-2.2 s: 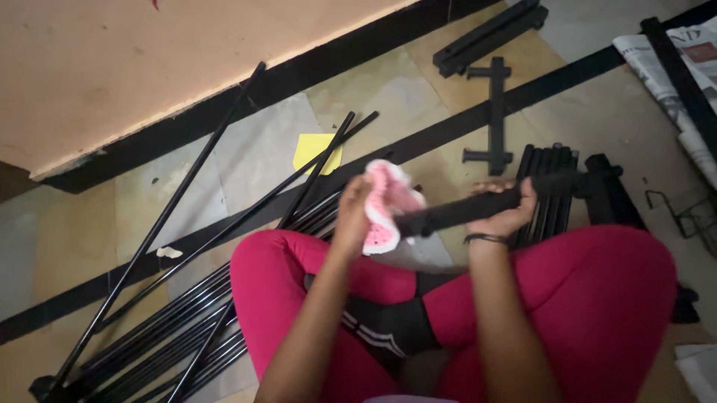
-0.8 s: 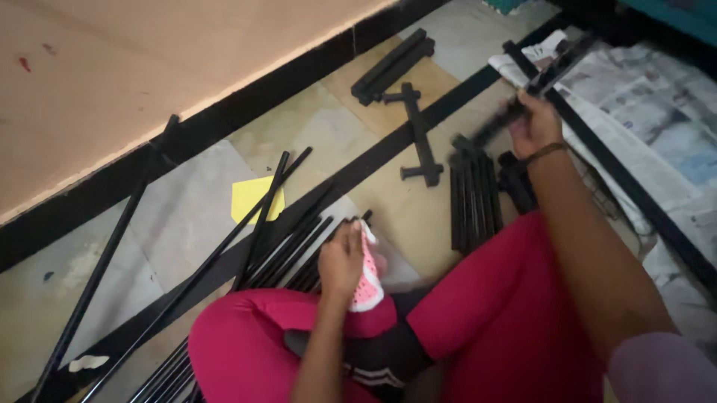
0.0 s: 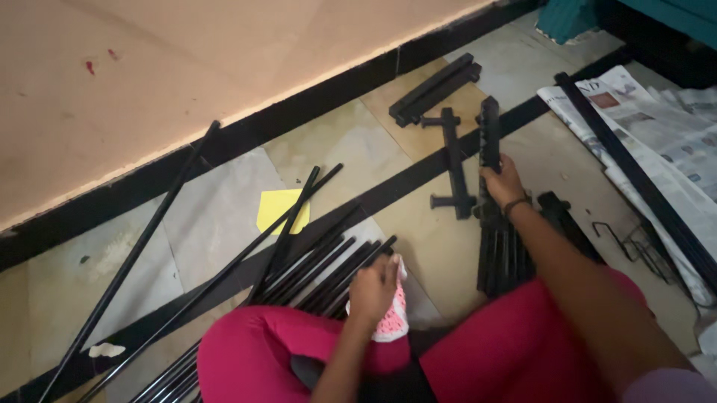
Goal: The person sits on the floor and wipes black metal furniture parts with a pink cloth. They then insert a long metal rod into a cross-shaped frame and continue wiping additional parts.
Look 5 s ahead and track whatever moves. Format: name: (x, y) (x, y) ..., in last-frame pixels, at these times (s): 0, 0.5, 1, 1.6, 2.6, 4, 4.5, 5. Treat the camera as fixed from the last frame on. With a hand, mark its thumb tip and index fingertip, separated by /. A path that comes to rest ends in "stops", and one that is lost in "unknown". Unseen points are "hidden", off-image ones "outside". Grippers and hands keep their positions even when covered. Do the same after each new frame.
pink and white crocheted cloth: (392, 308) (394, 304) (394, 305) (396, 309) (397, 291) (455, 213) (450, 212) (457, 207)
black plastic crossbar with holes: (490, 157) (484, 165) (478, 167) (459, 165) (489, 194) (502, 205) (499, 202) (508, 203)
black crossbar with two peg feet: (455, 163) (455, 163) (455, 163) (455, 163) (455, 163) (450, 173) (430, 178) (427, 173)
left hand: (396, 258)/(392, 272) (395, 256)/(394, 269) (403, 256)/(401, 268) (406, 260)/(404, 269) (390, 248)/(398, 256) (458, 207)/(448, 195) (423, 200)/(407, 197) (425, 189)/(413, 179)
right hand: (482, 168)/(490, 157) (468, 173)/(482, 165) (458, 180)/(482, 169) (451, 186)/(470, 167) (467, 199)/(468, 198) (488, 192)/(478, 183) (482, 191)/(471, 183) (492, 189)/(484, 179)

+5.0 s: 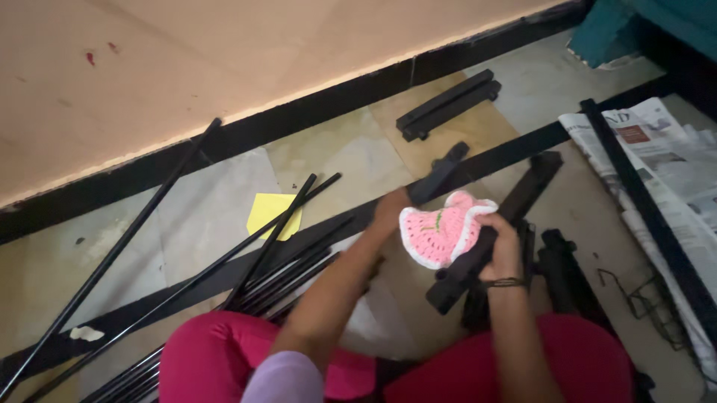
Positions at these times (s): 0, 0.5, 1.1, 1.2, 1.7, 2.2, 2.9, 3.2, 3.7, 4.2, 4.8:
pink and white crocheted cloth: (444, 229) (412, 257) (406, 261) (405, 262) (402, 257) (353, 256) (372, 272) (377, 276) (381, 280) (374, 270) (377, 286)
black plastic crossbar with holes: (496, 232) (443, 250) (416, 236) (415, 237) (420, 236) (432, 248) (475, 252) (632, 191) (601, 287) (564, 319) (564, 319)
black crossbar with two peg feet: (419, 190) (306, 144) (292, 139) (292, 140) stops
left hand: (415, 206)/(405, 195) (300, 175)/(297, 147) (281, 143)/(285, 127) (282, 146)/(284, 129) (322, 169)/(308, 138) (355, 279)/(350, 250) (375, 294)/(368, 263) (378, 301)/(371, 267) (378, 307)/(371, 266) (377, 284)/(363, 267) (316, 339)/(313, 321)
right hand: (482, 216)/(475, 205) (443, 239)/(436, 231) (432, 241)/(426, 237) (432, 241)/(426, 236) (427, 238)/(421, 234) (430, 237)/(423, 238) (471, 225)/(466, 236) (585, 202)/(626, 185) (589, 305)/(612, 296) (473, 258)/(479, 240) (391, 282)/(385, 268)

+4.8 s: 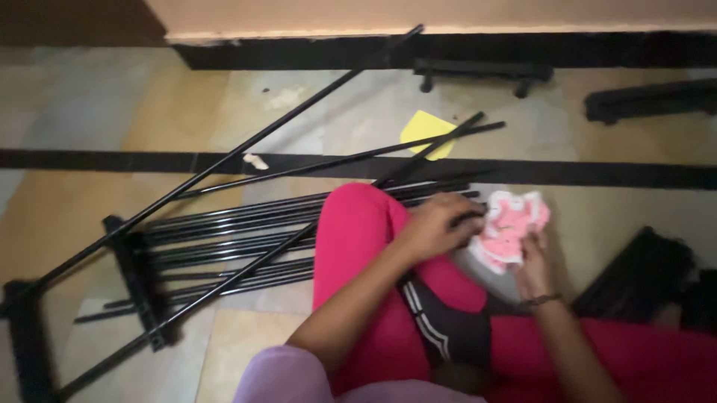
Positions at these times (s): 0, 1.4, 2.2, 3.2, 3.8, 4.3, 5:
pink and white crocheted cloth: (510, 228) (459, 243) (497, 211) outside outside (577, 291) (504, 306)
black rack frame of long rods and crossbars: (213, 168) (248, 213) (295, 238) (461, 186) (498, 203) (512, 219) (503, 220)
left hand: (476, 227)/(478, 212) (292, 228)/(280, 222) (292, 277)/(285, 261) (449, 193)/(436, 189) (493, 255)/(482, 245) (544, 291)/(543, 254) (486, 325)/(521, 294)
right hand: (529, 230)/(525, 217) (444, 200)/(432, 210) (504, 162)/(486, 171) outside/(700, 221) outside/(694, 290) (627, 240)/(609, 237) (608, 249)/(596, 249)

